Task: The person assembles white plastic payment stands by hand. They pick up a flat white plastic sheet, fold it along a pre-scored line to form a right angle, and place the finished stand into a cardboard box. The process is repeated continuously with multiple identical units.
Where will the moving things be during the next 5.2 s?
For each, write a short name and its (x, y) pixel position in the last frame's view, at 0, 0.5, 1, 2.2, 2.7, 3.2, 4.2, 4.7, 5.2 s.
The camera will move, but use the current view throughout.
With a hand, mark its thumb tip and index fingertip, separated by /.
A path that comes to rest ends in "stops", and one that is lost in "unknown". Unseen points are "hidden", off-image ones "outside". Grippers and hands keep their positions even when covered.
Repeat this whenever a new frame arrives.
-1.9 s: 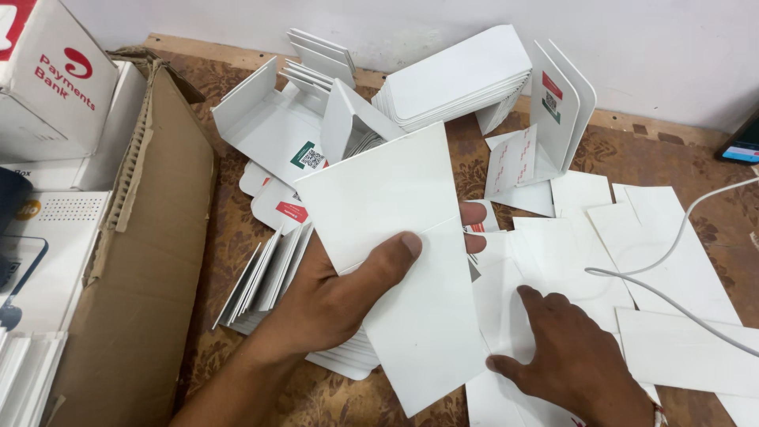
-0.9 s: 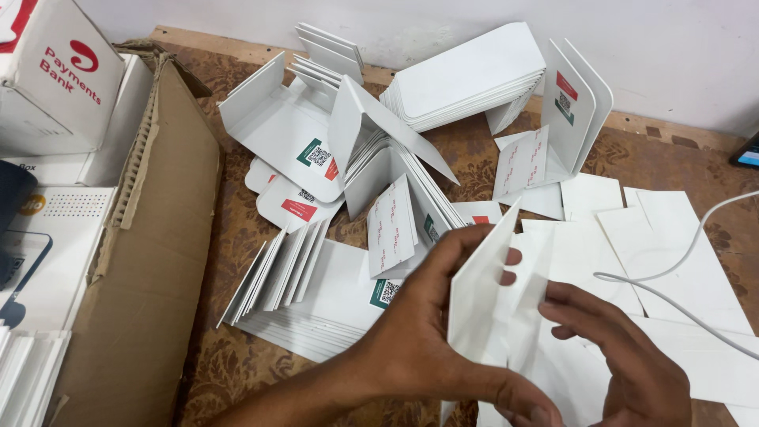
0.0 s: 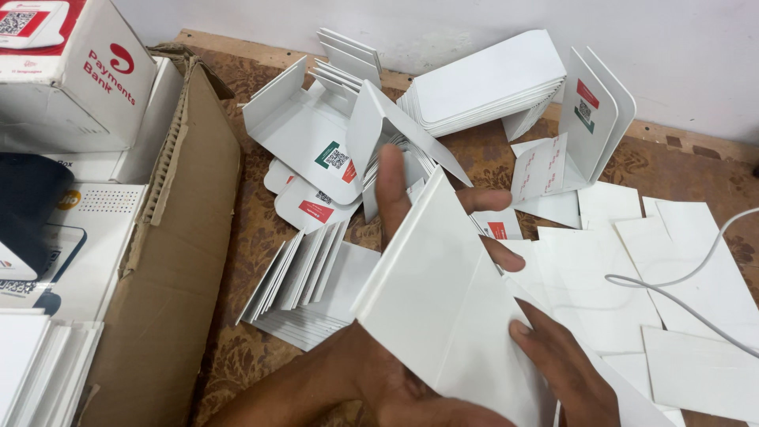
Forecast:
white plastic sheet: (463, 318) (492, 310) (451, 308) (413, 231) (167, 272) (4, 373) (14, 311) outside (14, 358)
left hand: (472, 401)/(398, 155) (513, 344)/(433, 157) (490, 330)/(407, 164) (307, 214)/(331, 145) (275, 142)/(313, 128) (315, 143)/(341, 138) (335, 131)/(360, 134) (342, 137)/(359, 135) (336, 143)/(352, 136)
right hand: (514, 378)/(508, 319) (578, 394)/(578, 394) (539, 392)/(531, 348) (486, 356)/(463, 317) outside/(139, 375) outside outside outside outside

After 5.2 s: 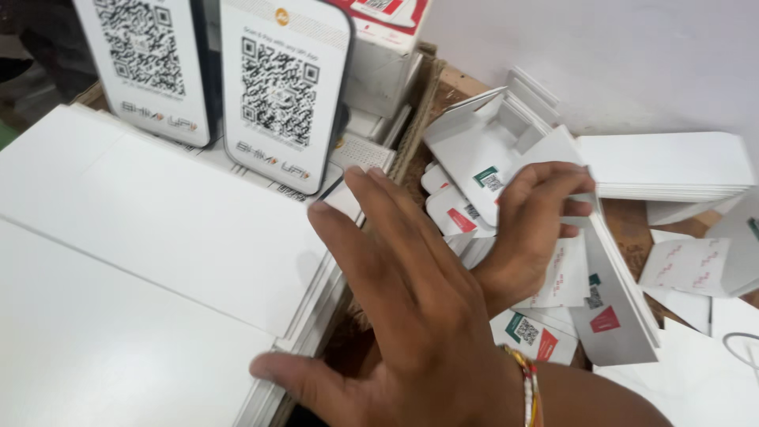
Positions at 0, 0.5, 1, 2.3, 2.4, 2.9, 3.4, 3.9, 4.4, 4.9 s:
glossy white plastic sheet: hidden outside outside (713, 322) (693, 309) (672, 262) (657, 253) (656, 257) (658, 262) (651, 262)
left hand: (575, 175)/(577, 173) (588, 190)/(587, 190) (595, 217)/(596, 216) (691, 279)/(676, 285) (672, 255)/(654, 261) (646, 217)/(663, 191) (642, 214)/(661, 197) (646, 225)/(657, 202) (656, 233)/(652, 209) (659, 232)/(650, 211)
right hand: (268, 367)/(327, 217) outside/(562, 398) outside/(677, 392) (685, 404)/(668, 386) (655, 410)/(676, 388) outside/(667, 367) (612, 404)/(678, 369) (626, 407)/(688, 375) (599, 415)/(677, 383) (618, 423)/(668, 380)

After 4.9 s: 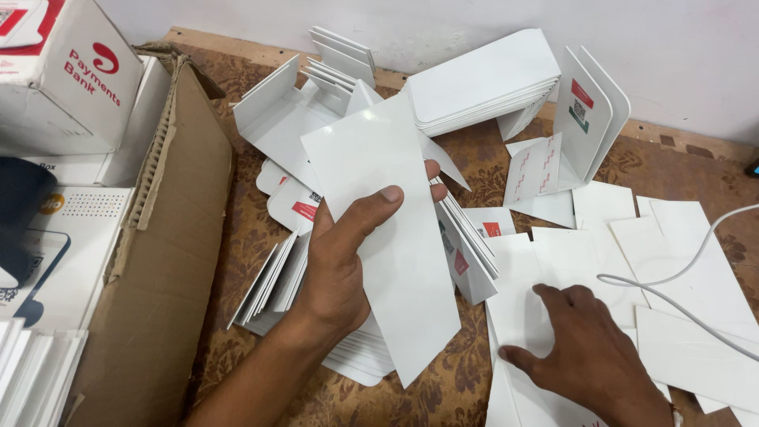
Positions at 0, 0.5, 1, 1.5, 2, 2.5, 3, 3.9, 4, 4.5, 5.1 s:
glossy white plastic sheet: (387, 237) (389, 240) (386, 241) (391, 243) (455, 300) (495, 336) (475, 304) (482, 303) (479, 299) (467, 291) (494, 271)
white plastic sheet: (534, 350) (534, 350) (540, 350) (555, 316) (588, 318) hidden hidden hidden hidden hidden hidden
left hand: (396, 195)/(416, 161) (394, 197)/(409, 160) (397, 199)/(409, 163) (398, 195)/(414, 164) (421, 220)/(492, 234) (489, 318)/(520, 275) (483, 366)/(425, 166) (485, 313)/(405, 131) (481, 313)/(425, 147) (437, 232)/(376, 172) (397, 274)/(387, 122)
right hand: (502, 357)/(543, 293) (505, 361)/(544, 287) (506, 349)/(561, 283) (559, 297)/(579, 293) (630, 320)/(618, 311) (528, 345)/(547, 284) (525, 376)/(511, 320) (556, 379)/(560, 386) (549, 379)/(553, 386) (535, 392)/(541, 351) (563, 346)/(570, 299)

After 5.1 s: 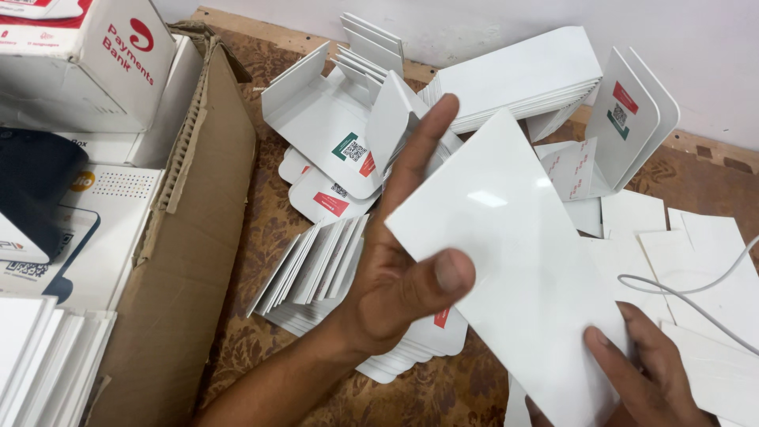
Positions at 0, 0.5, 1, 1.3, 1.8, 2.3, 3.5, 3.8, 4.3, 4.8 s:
glossy white plastic sheet: (522, 273) (499, 275) (483, 245) (449, 223) (182, 327) outside outside outside outside hidden
white plastic sheets: hidden hidden hidden hidden hidden hidden hidden hidden (574, 379) (589, 361)
left hand: (475, 272)/(448, 107) (511, 366)/(454, 152) (463, 373)/(387, 89) (187, 326)/(260, 30) (246, 97)/(344, 100) (321, 105)/(385, 118) (387, 128)/(419, 136) (424, 161)/(436, 155) (532, 263)/(529, 243) (564, 299)/(563, 276)
right hand: (585, 355)/(596, 307) (571, 374)/(541, 328) (576, 374)/(547, 324) (547, 376)/(516, 290) (329, 356)/(326, 268) outside outside outside/(392, 422) (554, 416)/(552, 347) (543, 382)/(601, 315)

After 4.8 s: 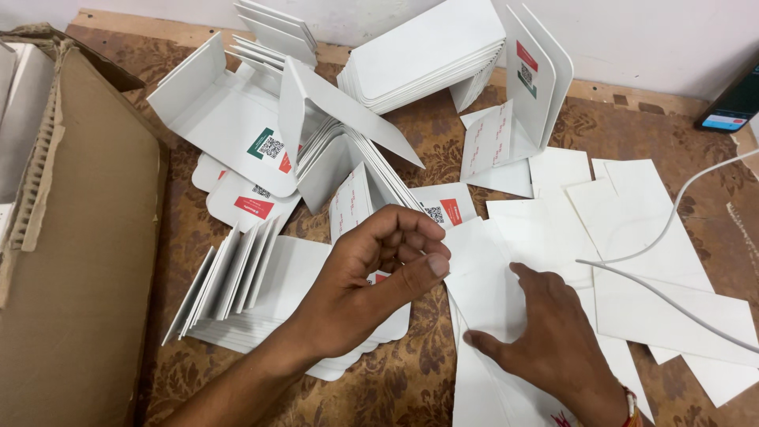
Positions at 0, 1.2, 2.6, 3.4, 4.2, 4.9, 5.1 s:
white plastic sheets: (510, 314) (485, 310) (511, 297) (461, 325) (416, 300) (423, 299) (414, 300)
left hand: (436, 268)/(442, 244) (470, 351)/(482, 349) (460, 332)/(472, 290) (472, 376)/(396, 185) (368, 248)/(329, 169) (436, 291)/(346, 171) (430, 300)/(341, 173)
right hand: (470, 343)/(518, 269) (465, 385)/(505, 289) (545, 383)/(530, 283) (532, 385)/(482, 311) (513, 386)/(486, 335) (507, 398)/(506, 383) (504, 398)/(492, 380)

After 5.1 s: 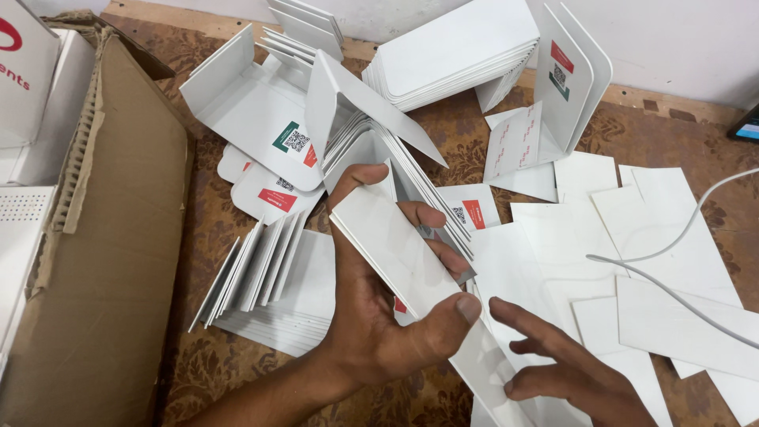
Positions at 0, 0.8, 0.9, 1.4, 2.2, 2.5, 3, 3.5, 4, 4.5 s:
white plastic sheets: (439, 302) (440, 301) (445, 301) (454, 302) (479, 265) (380, 276) (9, 412) outside outside outside
left hand: (462, 302)/(373, 173) (481, 338)/(388, 165) (483, 340)/(389, 164) (476, 372)/(393, 172) (283, 266)/(342, 131) (241, 167)/(321, 147) (236, 135)/(280, 128) (260, 125)/(293, 120) (262, 129)/(293, 141) (279, 133)/(304, 151)
right hand: (526, 406)/(513, 388) (539, 397)/(518, 376) (546, 396)/(519, 378) (547, 393)/(515, 357) (526, 328)/(524, 313) (467, 331)/(463, 291) outside outside outside outside

